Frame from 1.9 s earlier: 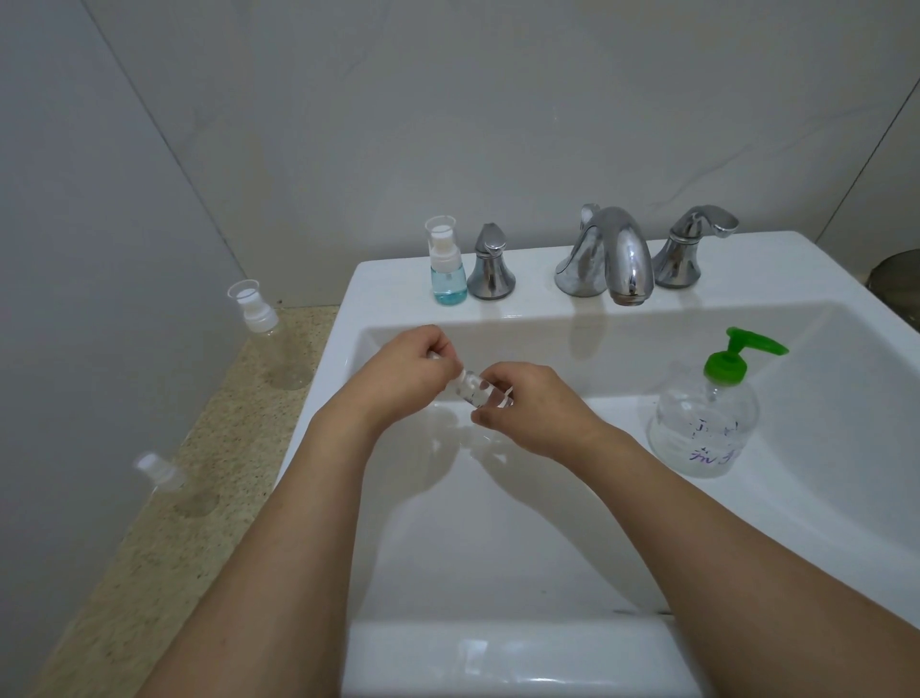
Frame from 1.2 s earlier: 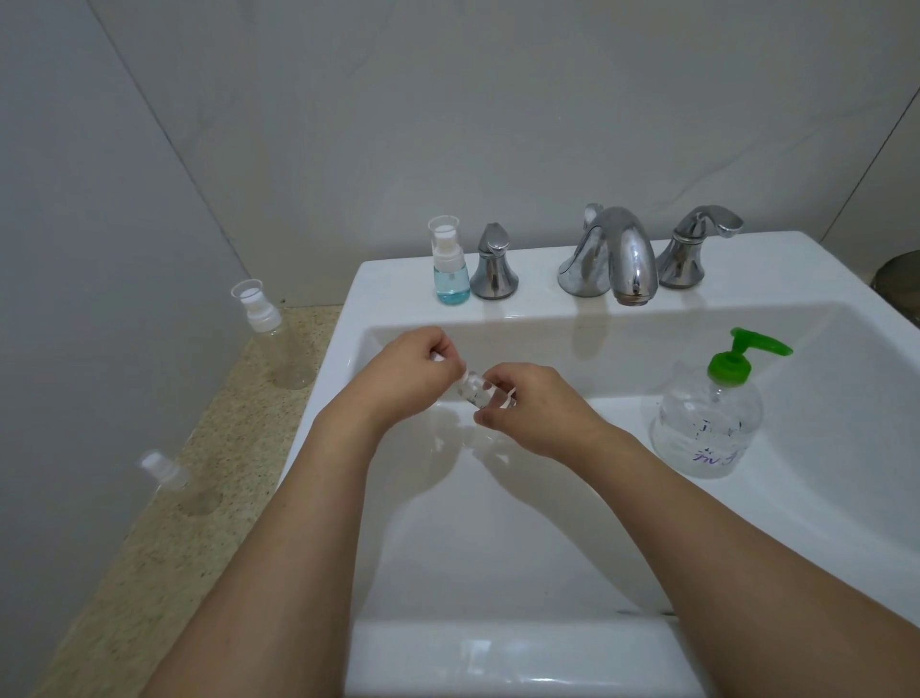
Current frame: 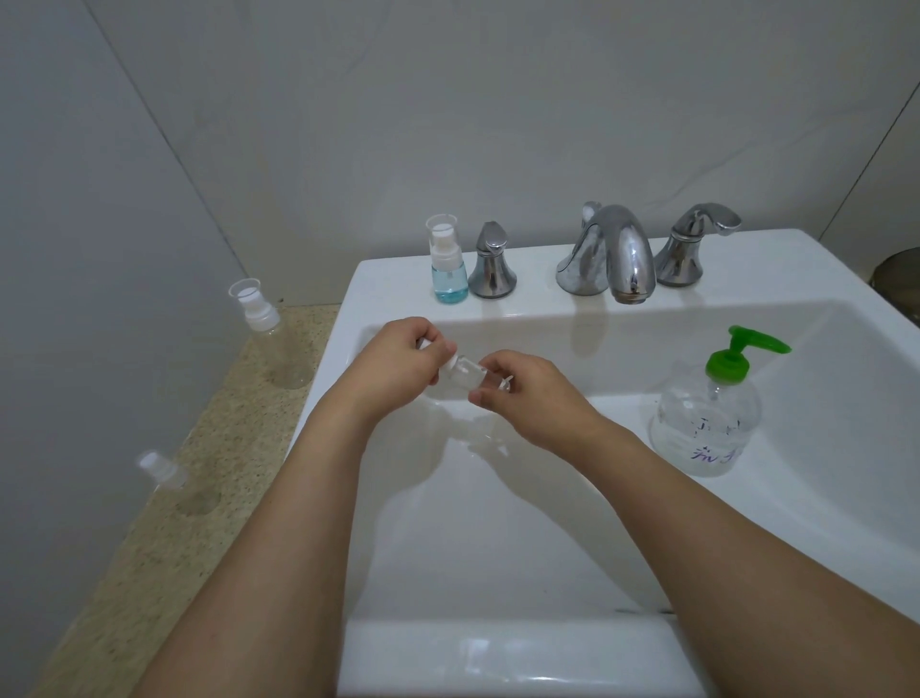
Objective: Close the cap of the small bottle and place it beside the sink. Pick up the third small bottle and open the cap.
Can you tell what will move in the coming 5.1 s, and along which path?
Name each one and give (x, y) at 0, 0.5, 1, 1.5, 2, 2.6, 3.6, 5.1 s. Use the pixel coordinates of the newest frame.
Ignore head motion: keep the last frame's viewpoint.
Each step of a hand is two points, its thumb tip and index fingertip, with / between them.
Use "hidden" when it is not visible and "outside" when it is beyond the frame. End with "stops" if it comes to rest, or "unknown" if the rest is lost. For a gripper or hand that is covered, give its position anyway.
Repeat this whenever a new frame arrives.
slim clear spray bottle: (463, 370) (465, 357) (400, 275) (398, 261) stops
small clear bottle: (280, 354) (280, 354) (280, 354) (280, 354) (280, 334) (280, 308) (458, 402) (478, 410)
white pump cap with clear cover: (254, 304) (254, 304) (254, 304) (254, 304) (260, 282) (267, 254) (431, 373) (450, 396)
left hand: (449, 338)/(445, 355) (459, 344)/(458, 347) (402, 245)/(383, 262) (412, 279)/(389, 265) (315, 313)/(285, 256) (290, 302)/(302, 269) (441, 370)/(448, 357) (454, 364)/(418, 398)
right hand: (471, 388)/(475, 380) (475, 375)/(470, 371) (462, 377)/(487, 312) (464, 381)/(489, 309) (456, 394)/(471, 324) (454, 400)/(465, 333) (452, 424)/(463, 399) (471, 428)/(475, 397)

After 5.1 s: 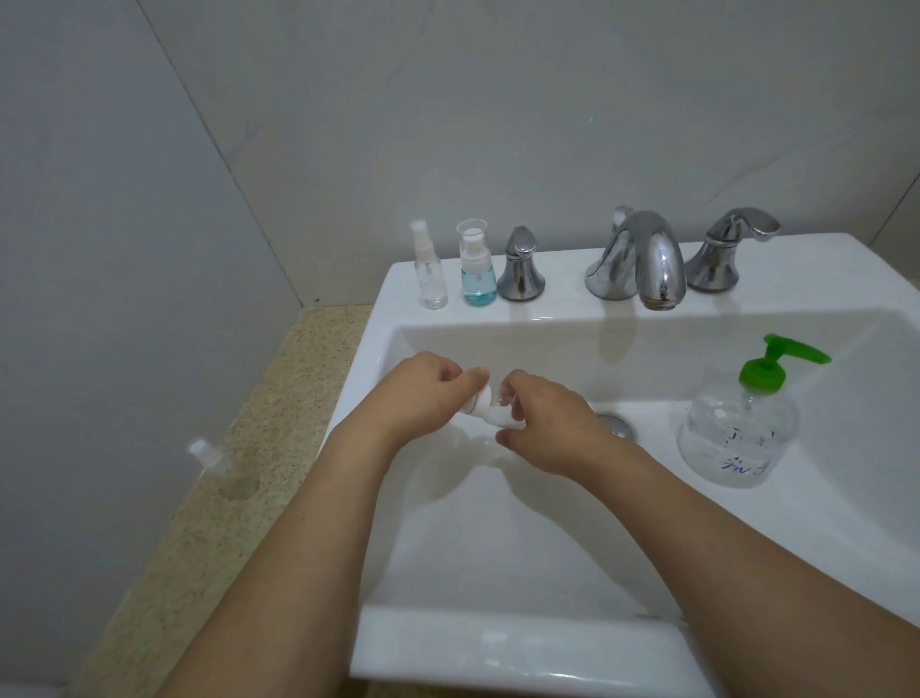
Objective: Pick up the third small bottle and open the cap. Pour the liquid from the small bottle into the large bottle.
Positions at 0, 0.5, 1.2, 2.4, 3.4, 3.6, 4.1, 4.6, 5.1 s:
small clear bottle: (503, 412) (505, 411) (503, 399) (497, 384) (433, 376) (437, 381) (594, 400) (861, 453) (859, 399)
white pump cap with clear cover: (476, 397) (476, 397) (472, 385) (400, 295) (328, 369) (330, 367) (322, 368) stops
left hand: (481, 366)/(445, 398) (492, 375)/(455, 405) (485, 362)/(447, 401) (422, 288)/(400, 288) (334, 382)/(333, 380) (318, 365)/(292, 353) (481, 335)/(485, 340) (732, 329)/(713, 369) (762, 305)/(721, 358)
right hand: (496, 429)/(501, 399) (502, 430)/(504, 401) (497, 422)/(501, 393) (487, 407)/(498, 384) (413, 387)/(435, 371) (414, 392)/(435, 377) (557, 430)/(576, 407) (806, 467)/(816, 456) (822, 423)/(837, 415)

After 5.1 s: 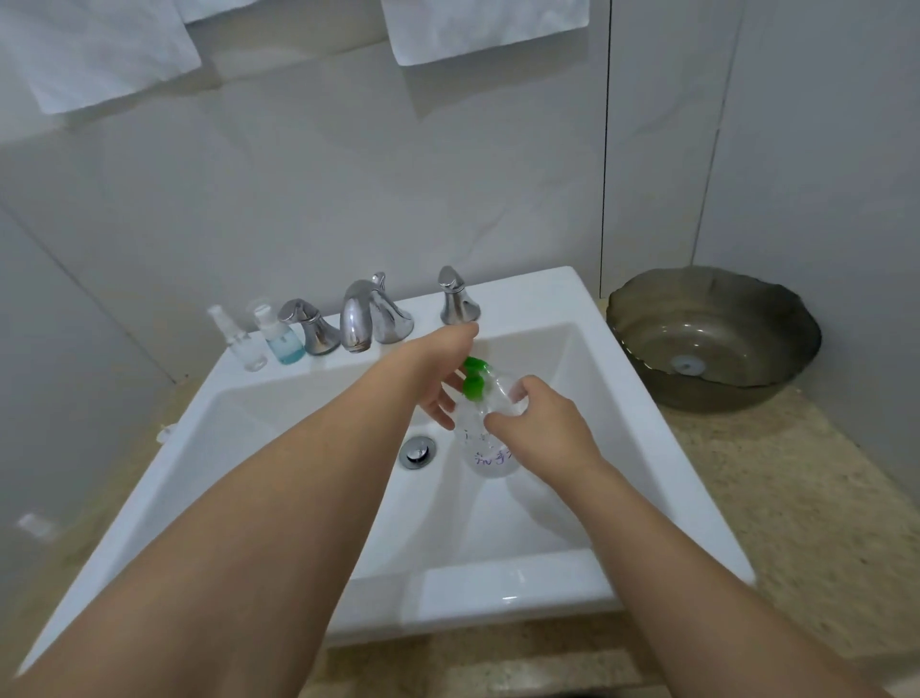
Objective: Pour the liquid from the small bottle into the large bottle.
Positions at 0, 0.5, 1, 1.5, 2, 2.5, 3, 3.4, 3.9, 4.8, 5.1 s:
left hand: (474, 333)/(471, 375) (481, 352)/(483, 388) (477, 370)/(486, 388) (491, 340)/(484, 379) (474, 375)/(483, 390) (478, 370)/(485, 390) (489, 369)/(492, 391) (470, 357)/(478, 370) (487, 318)/(477, 371) (478, 343)/(485, 378) (491, 318)/(484, 366)
right hand: (492, 414)/(511, 407) (495, 405)/(515, 387) (499, 411)/(524, 398) (498, 398)/(522, 387) (494, 410)/(520, 401) (494, 406)/(518, 398) (495, 402)/(517, 393) (494, 409)/(520, 402) (496, 400)/(518, 389) (495, 404)/(520, 397) (495, 396)/(518, 387)

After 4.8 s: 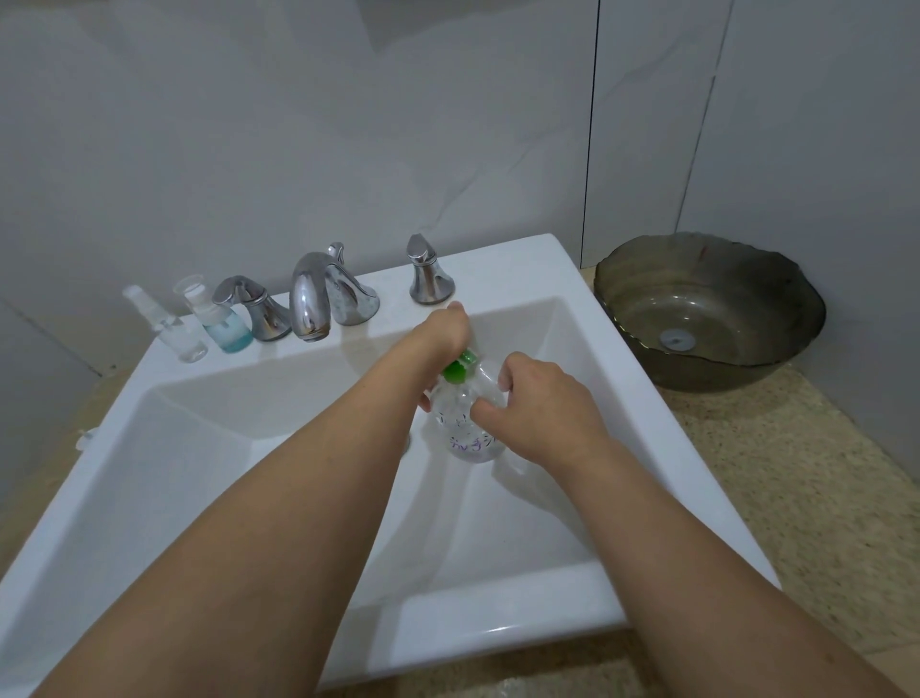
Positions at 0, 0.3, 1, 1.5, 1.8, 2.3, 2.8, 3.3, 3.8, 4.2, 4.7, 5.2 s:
left hand: (454, 323)/(463, 361) (468, 294)/(461, 348) (446, 325)/(457, 345) (472, 330)/(471, 362) (469, 330)/(469, 357) (452, 312)/(457, 335) (454, 321)/(467, 346) (462, 319)/(466, 355) (457, 331)/(471, 357) (455, 277)/(445, 339) (450, 295)/(452, 341) (461, 319)/(471, 355)

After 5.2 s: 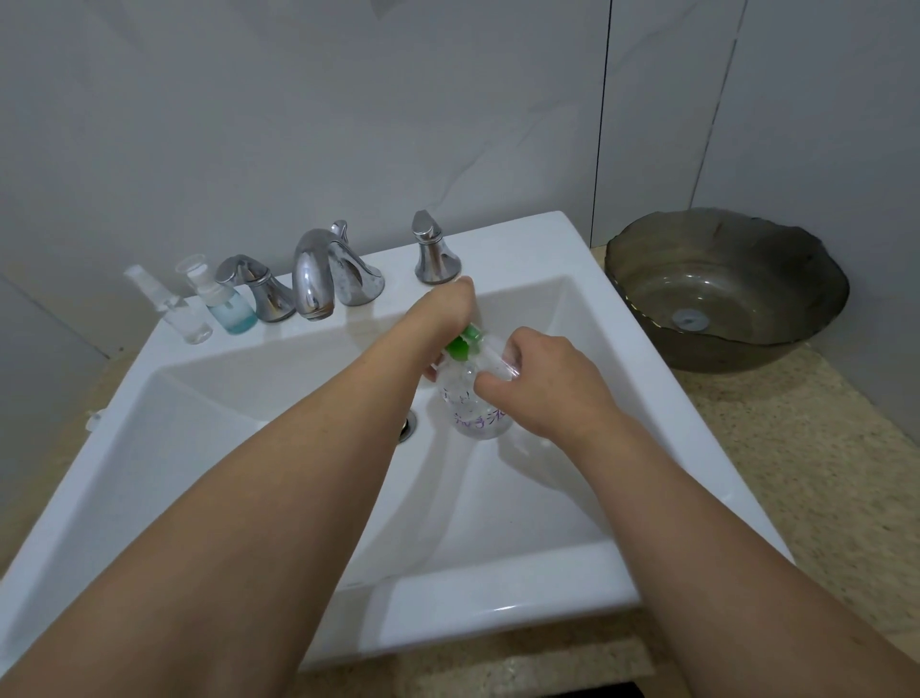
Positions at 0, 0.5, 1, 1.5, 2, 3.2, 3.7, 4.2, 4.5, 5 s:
left hand: (467, 298)/(478, 336) (474, 308)/(479, 343) (469, 326)/(474, 340) (492, 281)/(477, 343) (462, 286)/(471, 342) (464, 299)/(472, 340) (464, 302)/(477, 338) (476, 286)/(472, 339) (453, 318)/(467, 340) (468, 288)/(477, 342)

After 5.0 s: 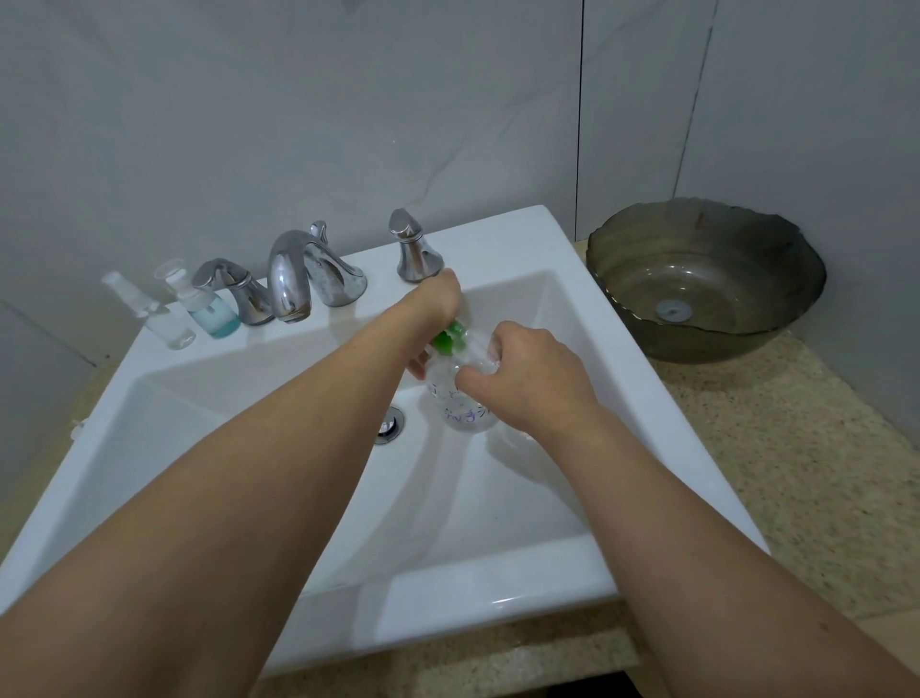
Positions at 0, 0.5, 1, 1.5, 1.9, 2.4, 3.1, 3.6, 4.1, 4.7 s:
left hand: (449, 285)/(461, 339) (456, 267)/(456, 335) (441, 297)/(453, 329) (473, 277)/(465, 336) (445, 290)/(453, 326) (474, 264)/(465, 337) (448, 291)/(458, 331) (473, 279)/(463, 337) (435, 309)/(450, 325) (472, 263)/(464, 338)

